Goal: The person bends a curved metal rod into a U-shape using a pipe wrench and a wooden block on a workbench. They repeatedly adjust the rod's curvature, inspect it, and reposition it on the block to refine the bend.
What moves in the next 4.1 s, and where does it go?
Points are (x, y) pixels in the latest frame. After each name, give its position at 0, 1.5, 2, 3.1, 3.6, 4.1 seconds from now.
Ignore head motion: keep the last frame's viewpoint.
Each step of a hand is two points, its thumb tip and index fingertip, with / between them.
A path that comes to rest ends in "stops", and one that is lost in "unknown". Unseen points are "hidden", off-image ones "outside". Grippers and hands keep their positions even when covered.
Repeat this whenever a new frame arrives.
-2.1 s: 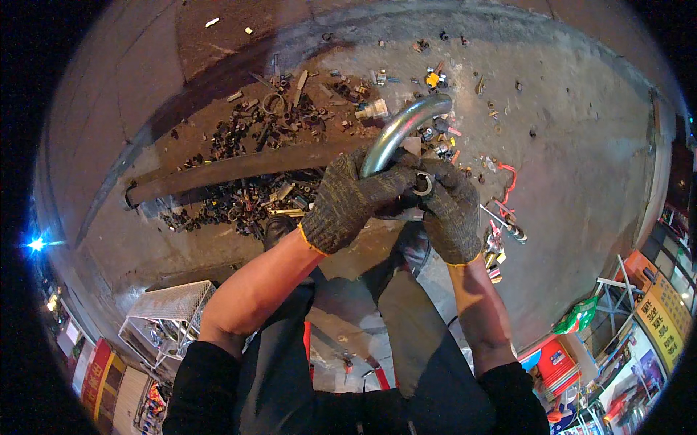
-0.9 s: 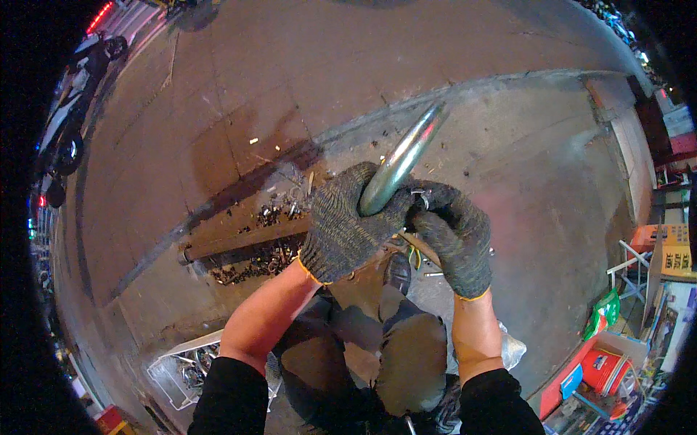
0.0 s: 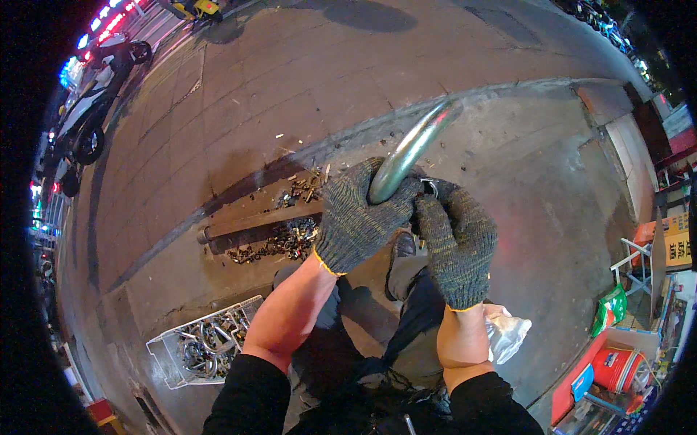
curved chrome metal pipe: (383, 187) (379, 173) (377, 172) (373, 169) stops
small chrome ring nut: (429, 187) (422, 179) stops
left hand: (412, 190)/(404, 174) (405, 178)/(412, 165) (403, 180)/(406, 173) (396, 178)/(405, 169) (394, 174)/(400, 161) (404, 176)/(400, 161)
right hand: (421, 202)/(417, 192) (426, 190)/(423, 181) (426, 190)/(421, 177) (411, 196)/(419, 178) (414, 197)/(421, 170) (424, 188)/(423, 163)

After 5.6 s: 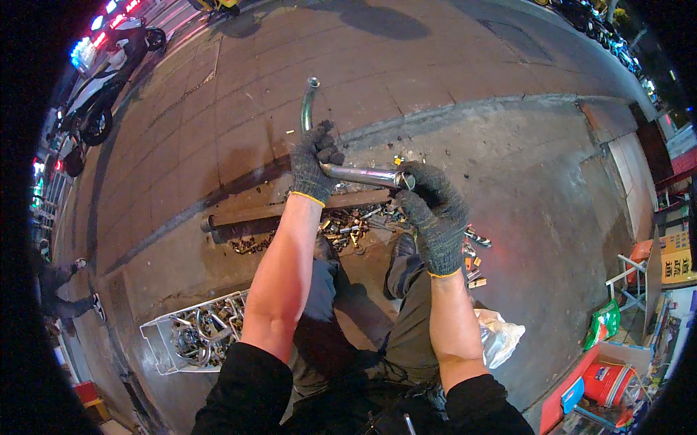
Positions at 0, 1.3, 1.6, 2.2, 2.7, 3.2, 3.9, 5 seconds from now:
curved chrome metal pipe: (327, 169) (305, 175) (306, 173) (304, 174) (310, 174) (319, 173) (296, 155) (360, 164)
small chrome ring nut: (405, 181) (402, 196) (410, 184) (416, 191) (410, 187) (417, 187) (414, 192) (457, 183)
left hand: (319, 126)/(328, 124) (275, 126)/(289, 117) (279, 127)/(289, 118) (275, 130)/(289, 113) (280, 127)/(295, 114) (286, 127)/(302, 112) (264, 126)/(272, 119) (354, 126)/(367, 128)
right hand: (400, 197)/(406, 169) (436, 193)/(429, 175) (418, 198)/(423, 178) (419, 192)/(421, 190) (396, 204)/(398, 173) (397, 203)/(405, 169) (397, 207)/(403, 171) (463, 178)/(450, 177)

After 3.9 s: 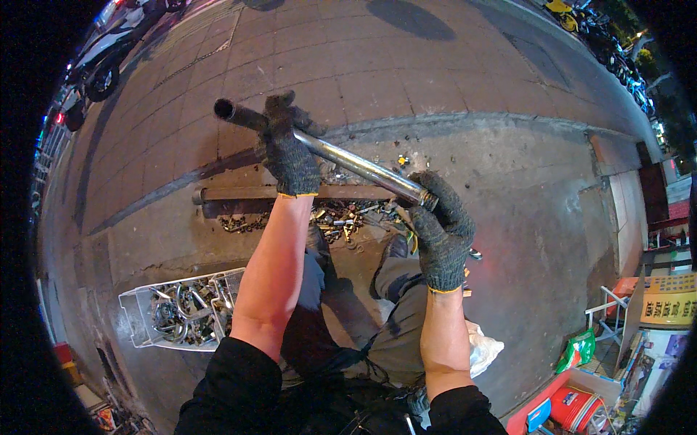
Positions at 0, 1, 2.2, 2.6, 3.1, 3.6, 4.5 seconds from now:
curved chrome metal pipe: (310, 142) (372, 161) (402, 154) (417, 166) (511, 272) (647, 335) (666, 355)
small chrome ring nut: (428, 201) (466, 196) hidden hidden hidden hidden hidden
left hand: (279, 106)/(288, 99) (373, 121)/(385, 125) (395, 113)/(413, 128) (432, 171)/(428, 180) (501, 284)/(490, 264) (661, 307)/(651, 293) (676, 315)/(669, 315)
right hand: (408, 215)/(419, 178) (473, 193)/(460, 189) (469, 198)/(457, 198) (418, 218)/(408, 219) (513, 276)/(502, 270) (654, 330)/(639, 318) unknown

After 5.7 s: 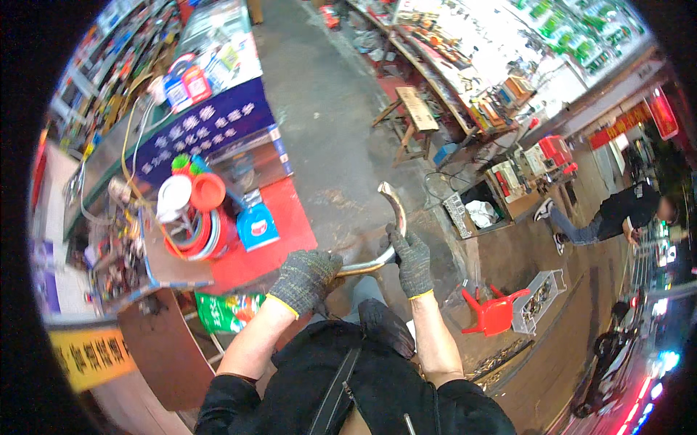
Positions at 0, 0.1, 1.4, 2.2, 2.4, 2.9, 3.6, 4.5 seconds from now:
curved chrome metal pipe: (393, 248) (400, 220) (449, 86) stops
flat metal file: hidden hidden (484, 98) (444, 84) (449, 81) (455, 77) (448, 83) (456, 79)
left hand: (341, 279)/(334, 265) (351, 243)/(346, 229) (432, 84)/(428, 82) stops
right hand: (393, 233)/(388, 232) (401, 205)/(396, 206) (477, 102)/(482, 104) (439, 94)/(444, 93) (447, 87)/(451, 86) stops

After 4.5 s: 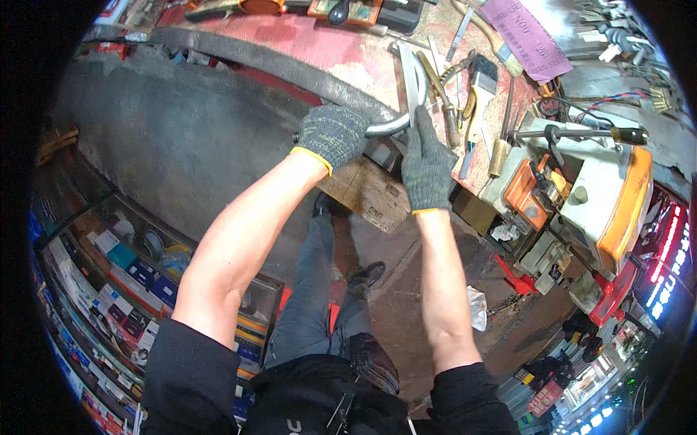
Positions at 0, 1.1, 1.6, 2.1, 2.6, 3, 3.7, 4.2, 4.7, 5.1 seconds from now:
curved chrome metal pipe: (405, 119) (502, 68) (507, 21) outside (521, 3) outside outside (534, 16) (529, 20) (539, 14)
flat metal file: (412, 87) (510, 76) stops
left hand: (356, 135)/(352, 130) (440, 92)/(409, 79) (439, 25)/(412, 24) (470, 62)/(431, 35) outside outside outside outside (473, 6)/outside (478, 2)/(454, 5)
right hand: (411, 146)/(417, 126) (530, 76)/(507, 57) (518, 45)/(504, 20) (516, 15)/outside (550, 40)/(522, 12) (557, 57)/(552, 21) (586, 81)/(575, 45) (585, 92)/(576, 57) (574, 92)/(565, 57) (585, 91)/(582, 51)

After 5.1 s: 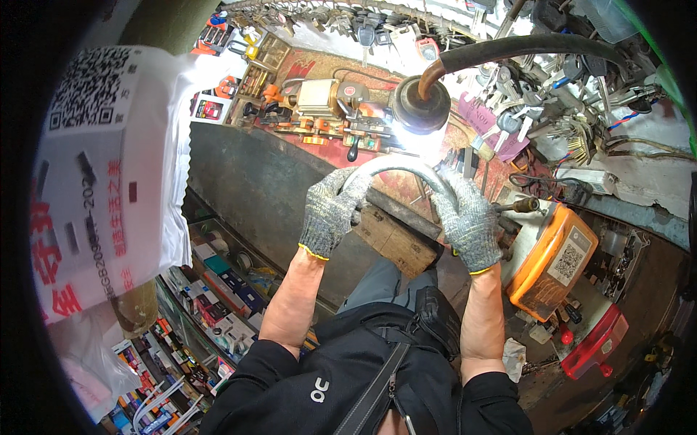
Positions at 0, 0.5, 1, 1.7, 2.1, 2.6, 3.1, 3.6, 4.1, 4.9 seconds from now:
curved chrome metal pipe: (405, 162) (378, 164) (386, 163) (370, 202) (383, 200) (379, 203) (367, 202) (374, 203) stops
flat metal file: (468, 164) (468, 164) (468, 164) (463, 186) (476, 178) (447, 197) (393, 218) (386, 190) (385, 208) (391, 222)
left hand: (363, 181)/(365, 177) (350, 184)/(354, 181) (340, 189)/(343, 181) (340, 221)/(346, 222) (364, 219)/(370, 220) (366, 220)/(373, 221) (349, 218)/(359, 225) (354, 221)/(365, 228) stops
right hand: (438, 196)/(441, 168) (392, 195)/(389, 163) (428, 198)/(433, 168) (453, 218)/(463, 201) (457, 217)/(472, 203) (435, 246)/(444, 225) (389, 262)/(396, 243) (381, 233)/(384, 215) (382, 241)/(384, 223) (388, 247)/(393, 231)

